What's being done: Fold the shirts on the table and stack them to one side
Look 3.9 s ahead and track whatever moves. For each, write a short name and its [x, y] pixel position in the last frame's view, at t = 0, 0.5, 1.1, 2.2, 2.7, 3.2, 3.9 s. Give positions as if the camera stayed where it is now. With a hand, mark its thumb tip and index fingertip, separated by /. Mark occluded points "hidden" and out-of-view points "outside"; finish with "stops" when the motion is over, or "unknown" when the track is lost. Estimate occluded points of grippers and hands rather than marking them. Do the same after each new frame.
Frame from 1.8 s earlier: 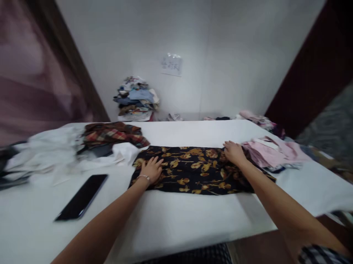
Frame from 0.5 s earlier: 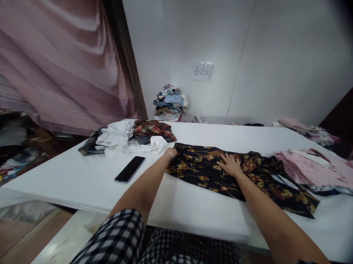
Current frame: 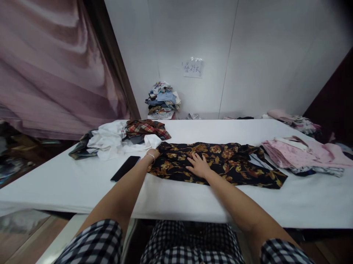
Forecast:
black floral shirt: [215, 164] [225, 164] [223, 164] [221, 163] [221, 165] [223, 167] [224, 167]
left hand: [166, 146]/[163, 143] [204, 133]/[201, 139] [192, 155]/[186, 154] [208, 140]/[205, 136] [187, 144]/[185, 143] [220, 167]/[218, 158] [220, 169]/[218, 159]
right hand: [186, 166]/[187, 158] [218, 145]/[207, 147] [218, 159]/[221, 150] [227, 152]/[220, 151] [231, 166]/[231, 156] [235, 143]/[232, 140] [240, 146]/[238, 144]

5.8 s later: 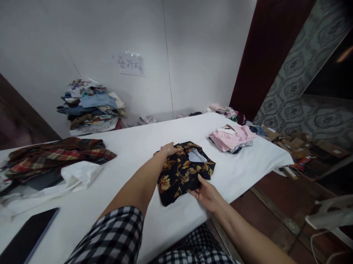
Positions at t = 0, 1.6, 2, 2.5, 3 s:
black floral shirt: [184, 172] [170, 189] [168, 188] [166, 191] [170, 189]
right hand: [197, 175]/[192, 176] [190, 172]/[190, 168] [189, 169]/[189, 161] [181, 187]/[178, 176] [188, 205]/[184, 209]

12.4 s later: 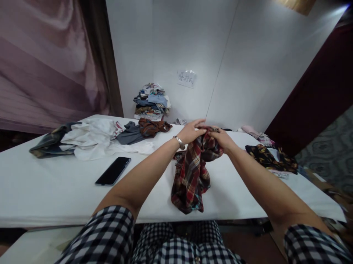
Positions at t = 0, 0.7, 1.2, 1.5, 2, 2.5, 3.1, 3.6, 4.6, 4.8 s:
red plaid shirt: [192, 167] [224, 83] [213, 167] [216, 171] [211, 156] [199, 174] [206, 160] [199, 177] [191, 159] [191, 159]
left hand: [204, 132]/[207, 123] [175, 118]/[162, 108] [183, 143]/[181, 144] [189, 159]/[188, 149] unknown

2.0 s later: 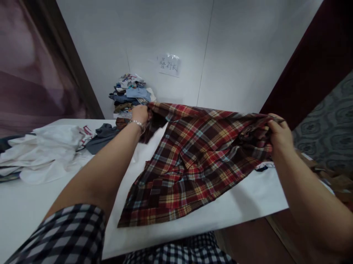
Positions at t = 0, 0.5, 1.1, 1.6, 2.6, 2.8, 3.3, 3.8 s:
red plaid shirt: [199, 158] [189, 176] [194, 162] [188, 181] [178, 162] [178, 162] [178, 158] [178, 165]
right hand: [264, 121]/[267, 115] [230, 162]/[233, 155] [241, 163]/[241, 162] [237, 171]/[243, 167] [211, 168]/[209, 161] [211, 174]/[209, 167] [230, 177]/[223, 173] [222, 179]/[218, 173]

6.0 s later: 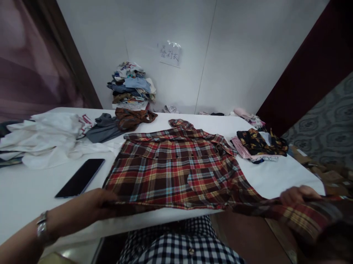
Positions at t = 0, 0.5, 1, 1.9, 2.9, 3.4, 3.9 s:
red plaid shirt: hidden [177, 153] [175, 154] [174, 152] [175, 154] [174, 154] [176, 163]

